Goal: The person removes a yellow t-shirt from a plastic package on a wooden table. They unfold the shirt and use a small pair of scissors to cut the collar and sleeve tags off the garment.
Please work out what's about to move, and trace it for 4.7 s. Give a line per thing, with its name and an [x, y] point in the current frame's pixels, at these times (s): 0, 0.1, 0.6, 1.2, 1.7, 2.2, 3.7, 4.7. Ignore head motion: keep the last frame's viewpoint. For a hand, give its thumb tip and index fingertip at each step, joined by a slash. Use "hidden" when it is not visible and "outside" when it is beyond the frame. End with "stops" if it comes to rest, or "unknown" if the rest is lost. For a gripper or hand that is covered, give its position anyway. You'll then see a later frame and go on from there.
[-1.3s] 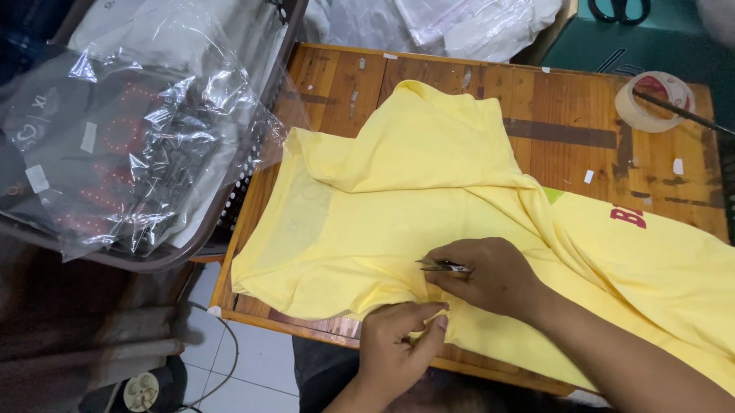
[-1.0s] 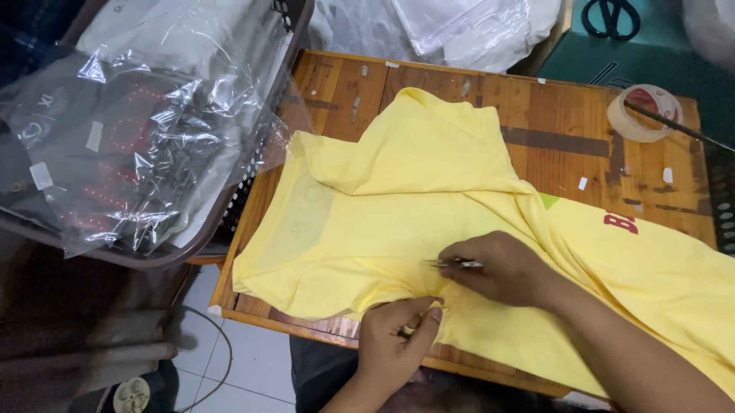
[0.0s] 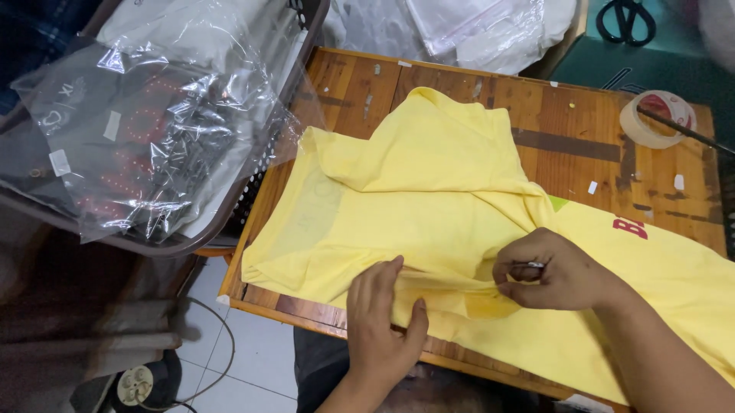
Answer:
yellow t-shirt: [505, 229] [508, 227] [513, 224] [516, 220] [519, 217] [522, 216] [512, 247] [539, 264]
small black thread snips: [527, 267] [532, 261] [508, 274] [507, 234] [508, 234] [504, 240] [439, 246] [569, 306]
left hand: [415, 299]/[403, 263] [406, 295]/[398, 261] [364, 299]/[375, 288] [359, 298]/[371, 295] [377, 303]/[380, 292] [376, 309]/[364, 295] [417, 330]/[420, 336] [411, 357]/[411, 350]
right hand: [502, 285]/[508, 292] [509, 280]/[515, 288] [480, 289]/[481, 295] [490, 253]/[489, 253] [492, 250]/[489, 251] [476, 272]/[485, 256] [410, 269]/[429, 263] [525, 307]/[545, 315]

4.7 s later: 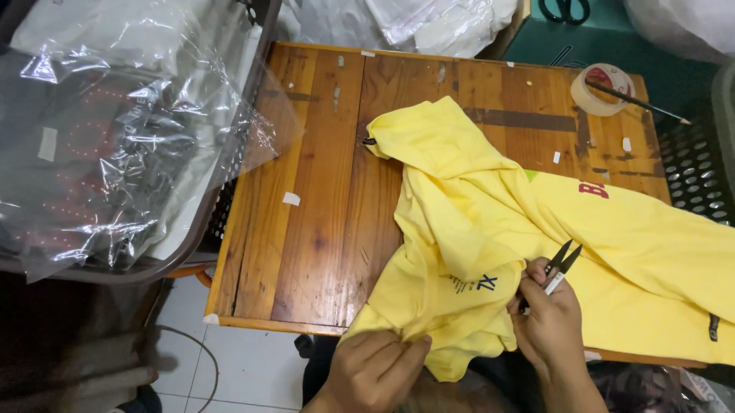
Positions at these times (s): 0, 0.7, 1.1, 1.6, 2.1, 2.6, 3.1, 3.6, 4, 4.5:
yellow t-shirt: [528, 235] [543, 237] [546, 235] [547, 246] [554, 219] [548, 245] [544, 240] [404, 262] [399, 260] [438, 225]
small black thread snips: [556, 271] [500, 258] [590, 244] [630, 268] [526, 266] [606, 221] [626, 241] [707, 317] [644, 385] [659, 396]
left hand: [425, 344]/[423, 337] [417, 313]/[409, 284] [374, 292]/[383, 288] [356, 281]/[367, 280] [357, 282]/[367, 279] [359, 283]/[358, 280] [359, 288]/[346, 283] [152, 233]/[131, 238] [406, 304]/[379, 242] [421, 225]/[411, 161]
right hand: [516, 278]/[536, 283] [490, 259]/[495, 261] [544, 242]/[541, 211] [584, 249]/[596, 261] [513, 253]/[524, 267] [549, 238]/[586, 248] [556, 259]/[599, 258] [648, 298]/[690, 331] [604, 388]/[643, 384] [624, 374]/[647, 393]

